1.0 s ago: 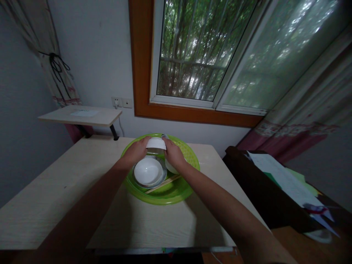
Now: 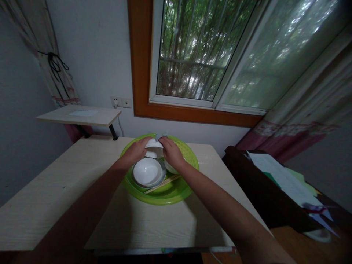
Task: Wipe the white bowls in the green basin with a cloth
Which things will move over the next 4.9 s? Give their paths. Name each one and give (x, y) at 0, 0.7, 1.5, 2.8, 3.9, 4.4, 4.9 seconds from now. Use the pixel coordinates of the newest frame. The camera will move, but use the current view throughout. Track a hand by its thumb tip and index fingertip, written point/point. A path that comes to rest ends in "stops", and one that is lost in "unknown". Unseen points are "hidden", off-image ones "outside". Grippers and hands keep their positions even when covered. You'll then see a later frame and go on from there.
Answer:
grey-blue cloth: (161, 136) (165, 137) (169, 138) (169, 138) (167, 138) (166, 139) (170, 146)
right hand: (165, 149)/(156, 141) (165, 148)/(159, 143) (166, 149)/(159, 142) (165, 149)/(161, 139) (166, 149)/(160, 141) (164, 151)/(159, 141) (168, 145)/(164, 140)

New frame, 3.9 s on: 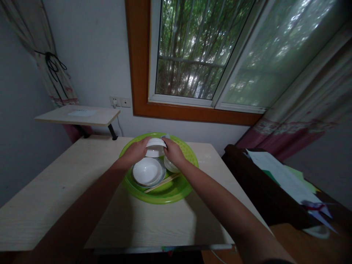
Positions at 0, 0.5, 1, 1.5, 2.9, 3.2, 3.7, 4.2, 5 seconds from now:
grey-blue cloth: (167, 137) (165, 138) (170, 145) (167, 137) hidden (164, 139) (164, 139) (167, 142) (164, 138)

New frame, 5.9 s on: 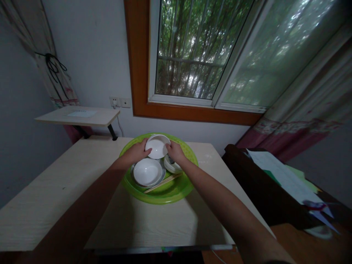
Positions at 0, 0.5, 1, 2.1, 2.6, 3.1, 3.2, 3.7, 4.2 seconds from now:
grey-blue cloth: (168, 153) hidden hidden hidden (165, 146) (167, 145) hidden hidden hidden

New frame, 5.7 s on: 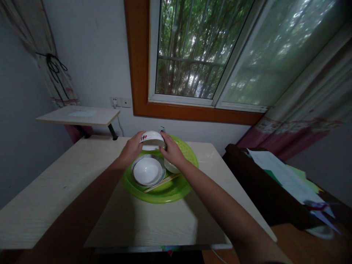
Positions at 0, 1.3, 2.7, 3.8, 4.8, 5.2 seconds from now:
white bowl with red and black figures: (151, 140) (153, 142) (155, 145) stops
left hand: (141, 144)/(146, 133) (141, 146)/(148, 134) (143, 149)/(151, 137) (144, 147)/(151, 137) (149, 150)/(152, 137) (147, 147)/(153, 136)
right hand: (160, 147)/(159, 132) (161, 150)/(158, 135) (163, 149)/(157, 137) (165, 148)/(159, 138) stops

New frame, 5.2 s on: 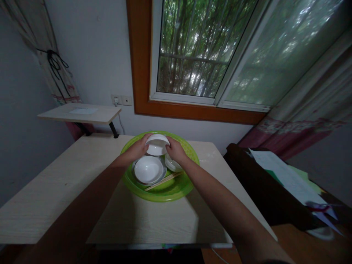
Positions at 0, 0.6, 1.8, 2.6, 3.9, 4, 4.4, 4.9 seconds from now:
white bowl with red and black figures: (157, 144) (159, 143) (158, 145) (157, 146) (154, 145) (153, 145) (154, 138) (156, 141)
grey-blue cloth: hidden hidden hidden hidden (158, 131) (158, 131) (166, 134) (164, 133)
left hand: (148, 146)/(154, 134) (151, 146)/(152, 133) (149, 148)/(155, 137) (146, 147)/(153, 138) (146, 146)/(152, 136) (145, 146)/(152, 136) (142, 142)/(148, 131) (143, 145)/(151, 134)
right hand: (167, 146)/(162, 138) (168, 143)/(163, 139) (167, 146)/(161, 140) (166, 147)/(160, 141) (164, 147)/(152, 138) (163, 147)/(152, 138) (164, 145)/(161, 132) (164, 148)/(160, 135)

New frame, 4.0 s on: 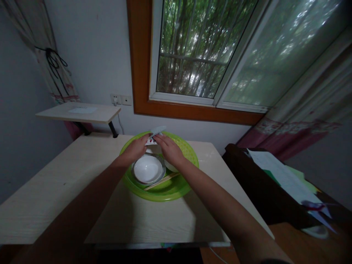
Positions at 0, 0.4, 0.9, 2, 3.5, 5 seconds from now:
grey-blue cloth: (158, 131) (165, 134) (163, 133) (168, 152) hidden (162, 132)
left hand: (145, 146)/(151, 136) (141, 142)/(147, 130) (143, 145)/(150, 134) (148, 147)/(153, 135) (148, 144)/(152, 132) (139, 143)/(145, 131)
right hand: (163, 146)/(151, 138) (163, 144)/(160, 132) (163, 148)/(160, 134) (166, 143)/(161, 139) (167, 145)/(161, 135) (161, 145)/(155, 136)

